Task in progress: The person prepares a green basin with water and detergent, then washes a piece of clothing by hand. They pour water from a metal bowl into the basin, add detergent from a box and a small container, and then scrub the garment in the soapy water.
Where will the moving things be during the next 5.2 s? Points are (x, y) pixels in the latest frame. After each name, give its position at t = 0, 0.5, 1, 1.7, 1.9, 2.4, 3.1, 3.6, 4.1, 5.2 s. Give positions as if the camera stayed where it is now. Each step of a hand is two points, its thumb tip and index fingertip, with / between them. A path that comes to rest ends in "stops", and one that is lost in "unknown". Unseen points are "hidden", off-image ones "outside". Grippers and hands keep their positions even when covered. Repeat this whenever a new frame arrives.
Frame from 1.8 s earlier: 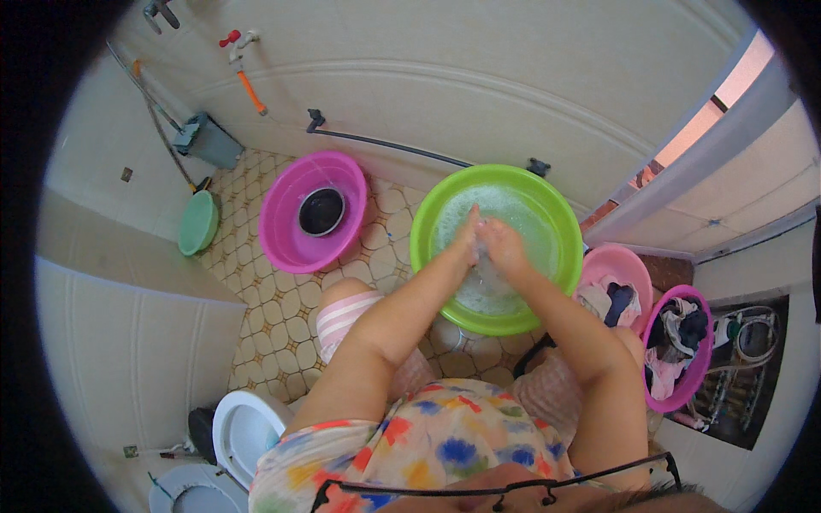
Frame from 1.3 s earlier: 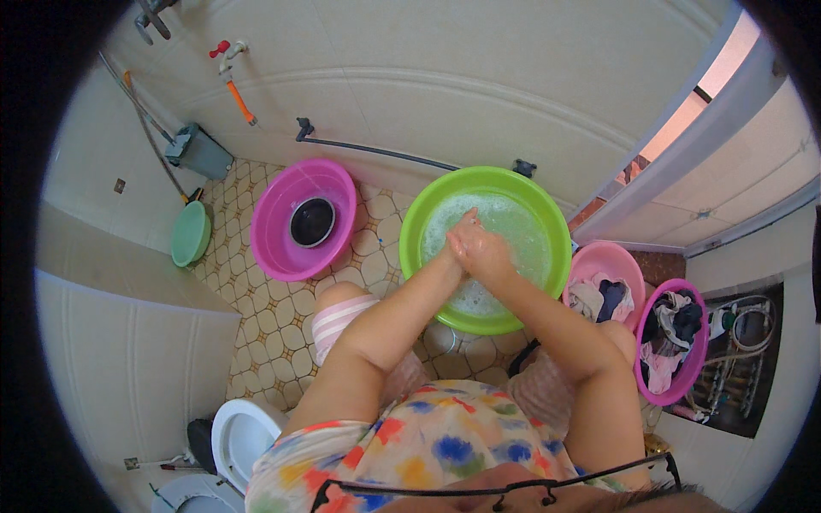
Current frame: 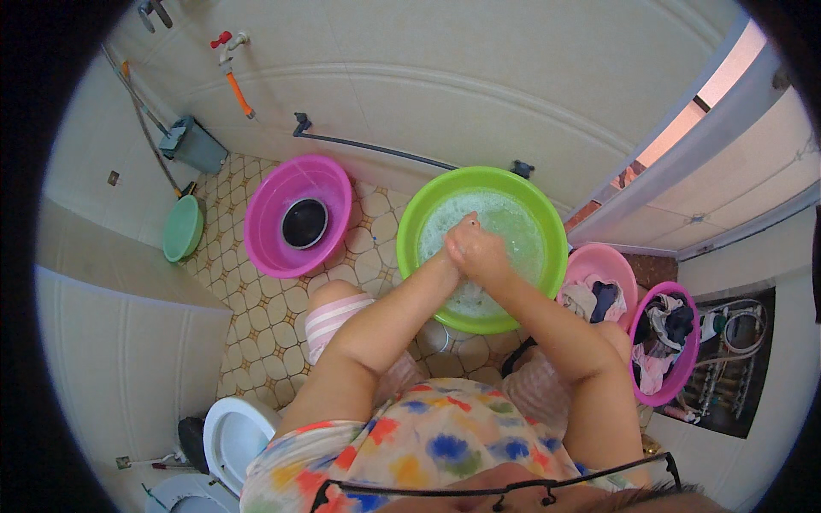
pale pink garment: (472, 244) (473, 247) (472, 255) (478, 249) (489, 252) (486, 255) (469, 237) (461, 232) (475, 254) (485, 249)
left hand: (485, 217)/(499, 221) (477, 219)/(495, 224) (459, 222)/(457, 213) (477, 211)/(494, 220) (484, 219)/(503, 225) (459, 215)/(467, 218) (460, 213)/(480, 220) (457, 206)/(471, 213) (476, 207)/(490, 216) (466, 229)/(462, 222)
right hand: (459, 234)/(470, 235) (454, 237)/(468, 237) (485, 248)/(489, 239) (460, 241)/(463, 239) (490, 211)/(493, 213) (494, 225)/(495, 228) (453, 243)/(457, 242) (449, 237)/(453, 239) (466, 225)/(473, 229) (492, 242)/(495, 226)

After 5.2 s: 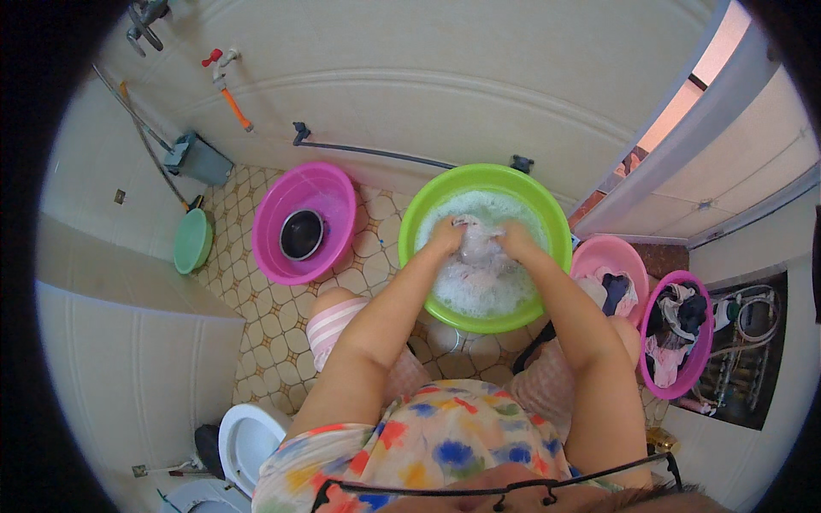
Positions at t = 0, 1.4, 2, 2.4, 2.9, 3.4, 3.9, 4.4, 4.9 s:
pale pink garment: (478, 249) (455, 248) (468, 245) (473, 247) (454, 252) (462, 252) (464, 252) (466, 246) (460, 251)
left hand: (458, 232)/(453, 224) (465, 208)/(484, 218) (451, 221)/(448, 220) (455, 217)/(460, 216) (458, 212)/(475, 218) (453, 223)/(450, 209) (462, 212)/(474, 216) (453, 208)/(471, 216) (448, 224)/(444, 215)
right hand: (485, 242)/(487, 225) (449, 231)/(458, 235) (478, 236)/(483, 227) (474, 231)/(480, 223) (448, 238)/(455, 238) (478, 244)/(477, 235) (457, 231)/(461, 230) (458, 222)/(469, 226) (480, 246)/(477, 234)

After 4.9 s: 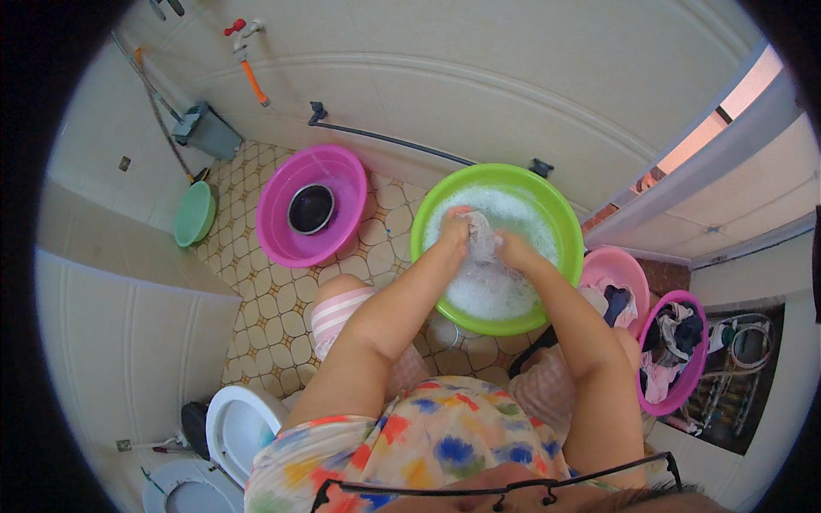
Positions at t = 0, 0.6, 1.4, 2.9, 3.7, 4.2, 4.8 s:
pale pink garment: (481, 246) (477, 244) (468, 244) (472, 243) (496, 233) (508, 222) (493, 209)
left hand: (473, 218)/(470, 208) (487, 207)/(506, 217) (487, 212)/(504, 221) (484, 207)/(497, 216) (481, 200)/(503, 208) (487, 231)/(493, 211) (472, 198)/(478, 193)
right hand: (501, 244)/(499, 232) (471, 239)/(478, 240) (468, 232)/(475, 234) (466, 235)/(476, 240) (502, 202)/(504, 216) (526, 198)/(523, 200) (523, 219)/(514, 209)

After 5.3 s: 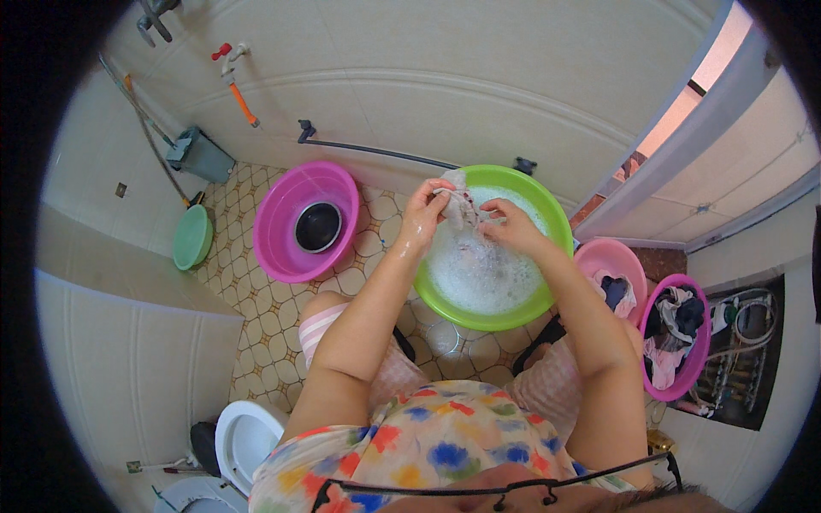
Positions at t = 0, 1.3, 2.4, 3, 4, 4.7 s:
pale pink garment: (460, 209) (476, 217) (485, 237) (458, 237) (468, 249) (468, 242)
left hand: (448, 194)/(451, 188) (442, 213)/(448, 197) (481, 204)/(499, 203) (460, 204)/(481, 208) (478, 210)/(493, 213) (477, 202)/(494, 207)
right hand: (487, 224)/(487, 212) (501, 213)/(495, 218) (476, 203)/(481, 202) (453, 226)/(458, 227) (461, 222)/(467, 223) (460, 222)/(467, 224)

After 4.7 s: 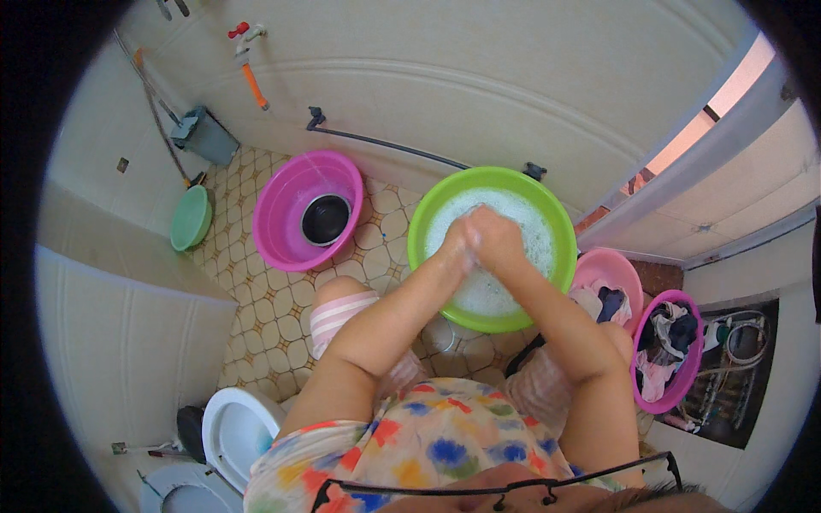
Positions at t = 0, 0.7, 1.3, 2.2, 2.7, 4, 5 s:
pale pink garment: (473, 244) (489, 248) (489, 237) (461, 225) (485, 229) (490, 254) (466, 246)
left hand: (484, 204)/(501, 211) (491, 215)/(504, 221) (481, 204)/(500, 214) (444, 185)/(453, 190) (451, 191)/(443, 200) (488, 208)/(503, 213) (486, 213)/(498, 219)
right hand: (467, 223)/(473, 226) (482, 212)/(491, 215) (505, 193)/(512, 205) (479, 253)/(478, 245) (525, 203)/(516, 208) (481, 216)/(486, 215) (464, 229)/(472, 229)

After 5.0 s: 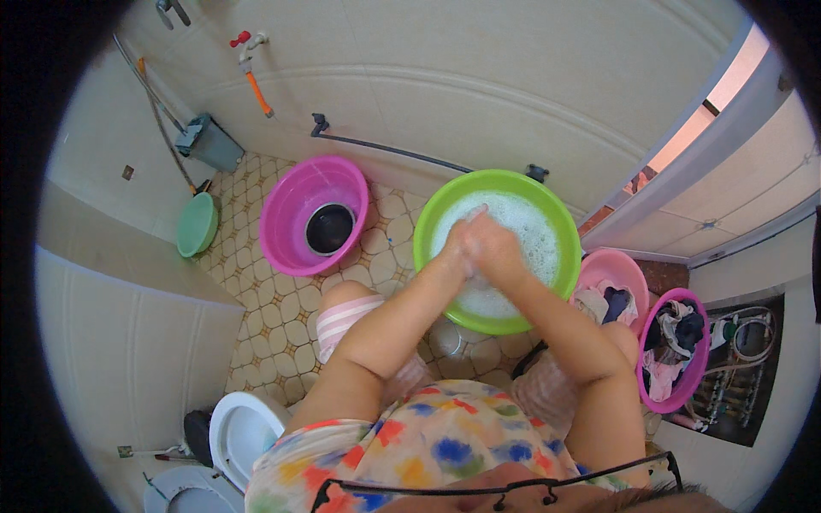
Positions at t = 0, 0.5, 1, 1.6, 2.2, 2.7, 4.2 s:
pale pink garment: (472, 248) (473, 232) (476, 260) (497, 257) (483, 235) (481, 259) (476, 233)
left hand: (491, 215)/(503, 220) (479, 216)/(488, 223) (492, 219)/(504, 226) (502, 214)/(513, 224) (491, 218)/(502, 225) (489, 217)/(499, 223) (473, 202)/(477, 208)
right hand: (470, 231)/(478, 231) (457, 239)/(470, 243) (468, 231)/(477, 233) (496, 208)/(503, 217) (460, 239)/(471, 242) (468, 232)/(480, 237) (496, 243)/(496, 234)

